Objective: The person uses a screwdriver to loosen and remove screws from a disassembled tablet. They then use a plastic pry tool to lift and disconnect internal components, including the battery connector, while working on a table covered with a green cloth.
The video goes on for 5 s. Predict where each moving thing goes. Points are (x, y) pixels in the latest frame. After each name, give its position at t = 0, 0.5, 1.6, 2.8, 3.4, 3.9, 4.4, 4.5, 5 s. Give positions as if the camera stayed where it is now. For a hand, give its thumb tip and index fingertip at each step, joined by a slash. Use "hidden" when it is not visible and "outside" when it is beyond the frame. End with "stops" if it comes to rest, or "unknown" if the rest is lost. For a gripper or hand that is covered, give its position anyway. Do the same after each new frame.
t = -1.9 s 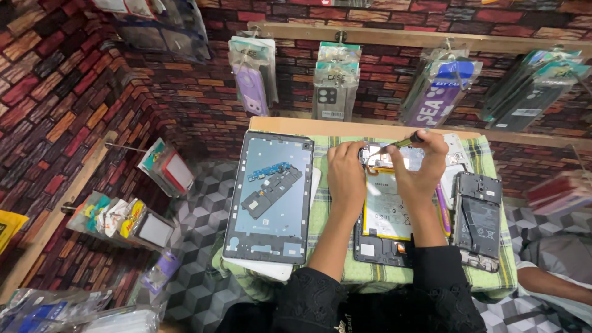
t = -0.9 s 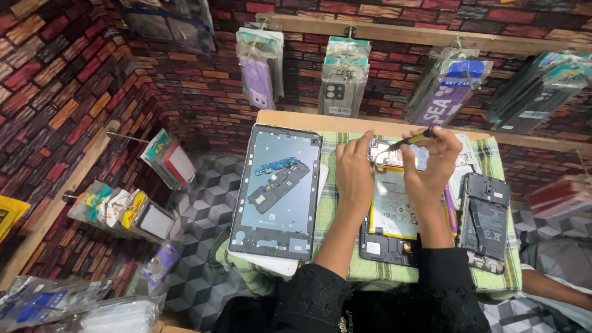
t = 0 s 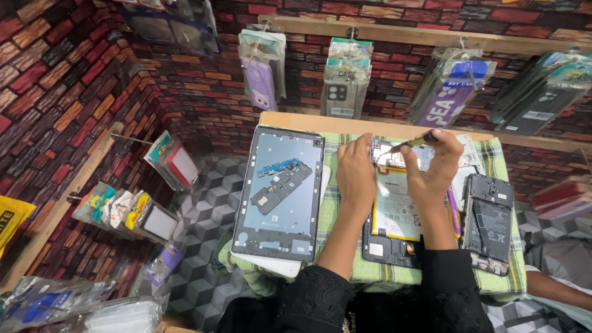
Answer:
black and green screwdriver: (410, 144) (408, 144) (428, 142) (404, 149) (402, 150) (400, 149) stops
left hand: (366, 153)/(368, 136) (370, 152)/(368, 137) (374, 147)/(375, 145) (365, 138)/(367, 136) (363, 141)/(368, 137) (357, 145)/(363, 139) (355, 146)/(364, 142) (356, 147)/(365, 142) (312, 197)/(310, 194)
right hand: (406, 148)/(436, 132) (406, 150)/(433, 134) (416, 146)/(460, 136) (404, 155)/(428, 136) (403, 153)/(428, 136) (397, 153)/(424, 138) (402, 153)/(427, 136) (398, 155)/(423, 139) (393, 157)/(421, 139)

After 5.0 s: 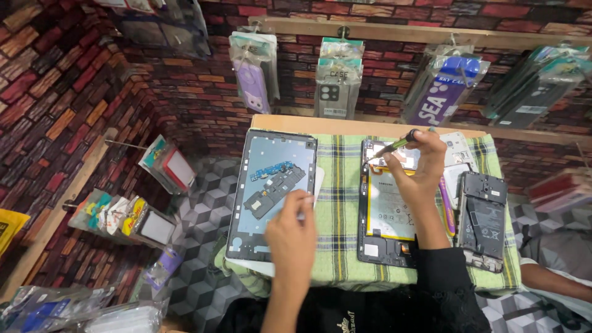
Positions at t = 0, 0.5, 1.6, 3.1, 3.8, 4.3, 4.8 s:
black and green screwdriver: (391, 148) (394, 145) (397, 144) (425, 138) (416, 137) stops
left hand: (308, 198)/(306, 195) (298, 201)/(300, 191) (350, 154)/(360, 142) (380, 151)/(381, 144) (302, 203)/(304, 185) (293, 218)/(293, 203) (376, 159)/(378, 144)
right hand: (388, 156)/(415, 137) (390, 151)/(418, 134) (397, 149)/(425, 129) (427, 140)/(466, 132) (419, 140)/(446, 129) stops

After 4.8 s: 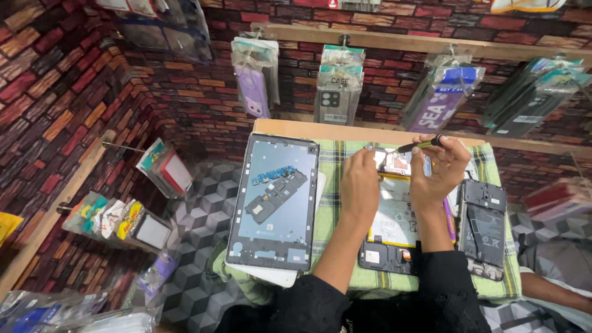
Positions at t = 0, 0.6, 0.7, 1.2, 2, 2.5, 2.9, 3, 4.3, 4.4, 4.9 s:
left hand: (375, 166)/(377, 150) (368, 172)/(370, 154) (369, 171)/(370, 154) (369, 171)/(370, 155) (373, 174)/(370, 155) (369, 171)/(370, 154) (379, 162)/(370, 142) (382, 162)/(373, 139) (385, 164)/(374, 142) stops
right hand: (415, 147)/(443, 140) (412, 147)/(437, 137) (404, 151)/(432, 136) (406, 146)/(435, 132) (413, 145)/(442, 136) (412, 149)/(438, 140) (408, 150)/(439, 137) (413, 149)/(440, 133) (422, 151)/(450, 135) (417, 148)/(446, 136) (417, 149)/(450, 136)

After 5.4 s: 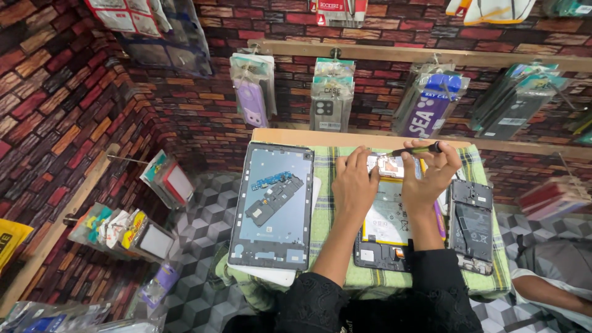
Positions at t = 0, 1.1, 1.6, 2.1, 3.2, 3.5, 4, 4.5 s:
black and green screwdriver: (410, 151) (423, 147) (421, 146) (439, 148) (441, 151) (436, 151) (432, 159) (407, 166)
small silver metal shield plate: (372, 162) (372, 162) (372, 162) (369, 161) hidden hidden hidden (325, 163)
left hand: (376, 169)/(368, 153) (310, 211)/(313, 202) (290, 222)/(291, 210) (387, 189)/(385, 174) (370, 162)/(373, 148) (350, 161)/(349, 143) (351, 169)/(353, 164) (363, 169)/(366, 157)
right hand: (404, 152)/(438, 142) (418, 144)/(463, 131) (419, 143)/(460, 132) (437, 141)/(484, 137) (440, 148)/(485, 145) (433, 147)/(479, 140) (439, 149)/(449, 135) (408, 169)/(404, 160)

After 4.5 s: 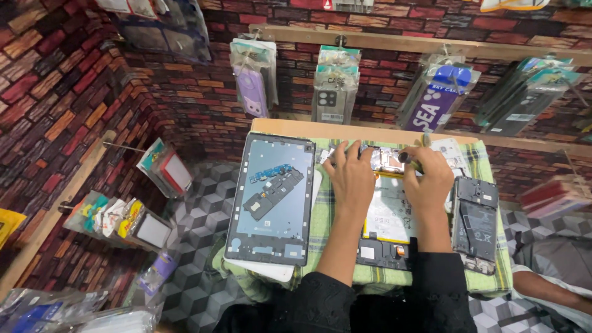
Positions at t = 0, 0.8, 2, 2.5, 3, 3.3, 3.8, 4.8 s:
black and green screwdriver: (410, 160) (386, 165) (388, 167) (385, 167) (385, 165) (385, 167) (405, 164) (392, 162)
right hand: (411, 163)/(407, 154) (391, 168)/(388, 163) (396, 169)/(385, 161) (394, 169)/(386, 161) (394, 167)/(387, 161) (394, 168)/(387, 165) (407, 167)/(402, 159) (399, 166)/(394, 160)

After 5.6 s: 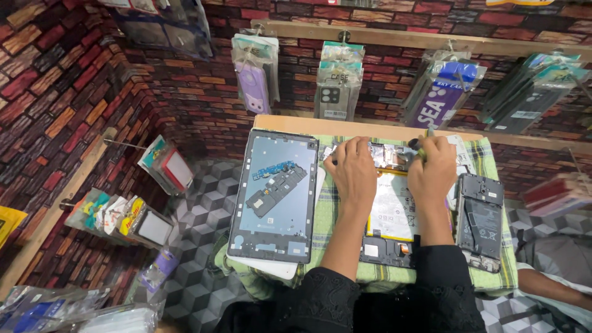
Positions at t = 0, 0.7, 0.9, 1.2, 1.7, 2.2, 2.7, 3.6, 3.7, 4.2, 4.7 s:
black and green screwdriver: (419, 151) (409, 152) (409, 153) (407, 153) (403, 153) (388, 157) (395, 155) (420, 158) (422, 157) (414, 159) (406, 152)
blue tablet motherboard with copper patch: (393, 156) (393, 156) (393, 156) (393, 156) (393, 156) (393, 156) (385, 155) (396, 154) (398, 153) (393, 145) (289, 147)
left hand: (365, 152)/(365, 139) (363, 155)/(367, 140) (364, 154)/(366, 140) (364, 155)/(367, 140) (366, 155)/(367, 140) (366, 156)/(366, 138) (366, 156)/(367, 139) (369, 154)/(373, 139) (374, 152)/(375, 140) (364, 141)/(361, 134) (267, 135)/(260, 125)
right hand: (420, 155)/(417, 139) (414, 157)/(406, 148) (414, 159)/(406, 148) (414, 160)/(407, 148) (408, 160)/(401, 148) (400, 162)/(385, 151) (402, 161)/(392, 147) (424, 159)/(416, 143) (425, 160)/(418, 144) (419, 160)/(414, 142) (415, 152)/(406, 139)

